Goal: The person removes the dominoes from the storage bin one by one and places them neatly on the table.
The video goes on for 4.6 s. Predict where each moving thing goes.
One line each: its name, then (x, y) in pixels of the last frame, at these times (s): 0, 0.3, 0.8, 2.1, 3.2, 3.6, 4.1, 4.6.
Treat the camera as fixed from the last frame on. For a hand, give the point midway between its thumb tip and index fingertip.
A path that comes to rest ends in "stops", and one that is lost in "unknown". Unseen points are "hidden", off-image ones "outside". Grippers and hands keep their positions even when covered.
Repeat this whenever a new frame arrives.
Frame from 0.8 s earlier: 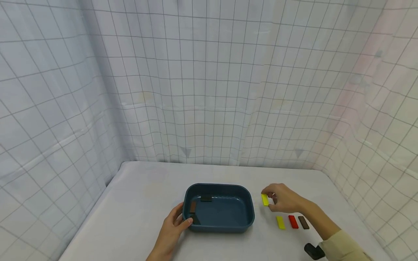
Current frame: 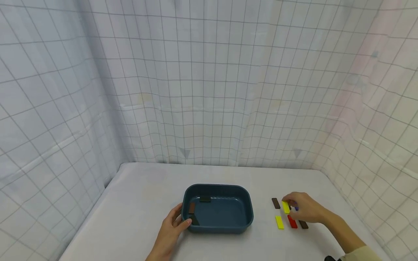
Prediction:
yellow domino: (286, 207) (293, 210) (306, 217) (313, 221) stops
right hand: (279, 208) (286, 212) (298, 218) (304, 219) (265, 199) (248, 193) (223, 195) (203, 196)

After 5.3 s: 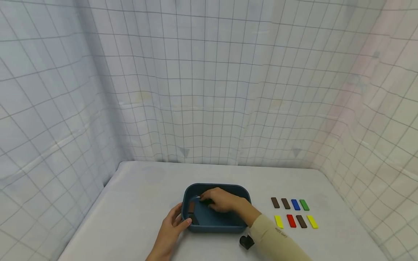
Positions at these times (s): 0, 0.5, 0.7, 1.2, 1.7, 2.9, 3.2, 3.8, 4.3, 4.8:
black domino: (205, 199) (207, 203) (208, 204) (214, 203) (225, 199) (267, 214) (275, 225) (284, 240) stops
right hand: (197, 203) (197, 205) (199, 205) (204, 204) (216, 200) (257, 215) (265, 226) (273, 241) (274, 241) (263, 217)

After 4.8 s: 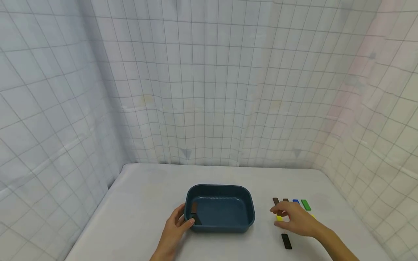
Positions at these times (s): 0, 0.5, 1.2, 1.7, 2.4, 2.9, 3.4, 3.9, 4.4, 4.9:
black domino: (197, 219) (197, 219) (197, 219) (198, 218) (199, 217) (204, 211) (210, 206) (221, 204) (230, 203) (243, 205)
right hand: (264, 216) (229, 204) (192, 215) (190, 220) (190, 220) (195, 212) (201, 206) (211, 204) (221, 203) (234, 204)

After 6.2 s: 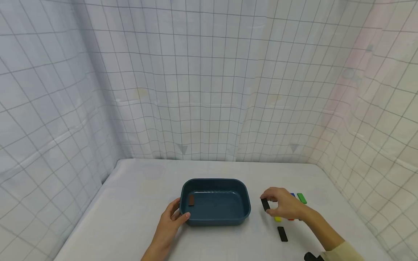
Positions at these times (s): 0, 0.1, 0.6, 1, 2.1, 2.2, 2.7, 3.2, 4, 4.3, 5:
black domino: (265, 204) (268, 206) (280, 214) (287, 221) (295, 232) stops
right hand: (256, 205) (259, 207) (270, 214) (278, 223) (285, 232) (284, 232) (277, 221) (266, 210) (242, 200) (231, 198) (204, 199)

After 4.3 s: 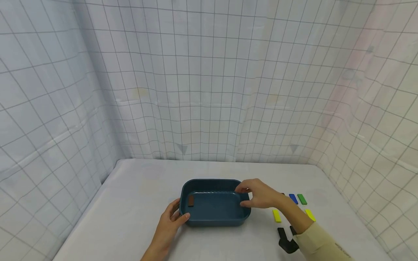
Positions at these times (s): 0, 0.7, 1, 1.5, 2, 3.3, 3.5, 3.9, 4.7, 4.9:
brown domino: (191, 201) (191, 201) (191, 201) (192, 201) (195, 201) (217, 195) (221, 195) (231, 194) (254, 198) (259, 199)
right hand: (230, 198) (204, 199) (191, 199) (185, 201) (189, 200) (211, 195) (215, 195) (224, 195) (246, 198) (252, 200)

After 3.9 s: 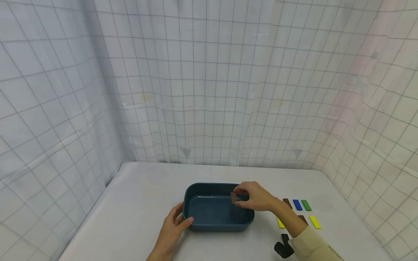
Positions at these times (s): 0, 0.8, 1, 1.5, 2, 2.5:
brown domino: (234, 198) (257, 202) (262, 204) (276, 211) (290, 220) (305, 232)
right hand: (227, 199) (249, 202) (255, 204) (269, 211) (283, 218) (298, 233)

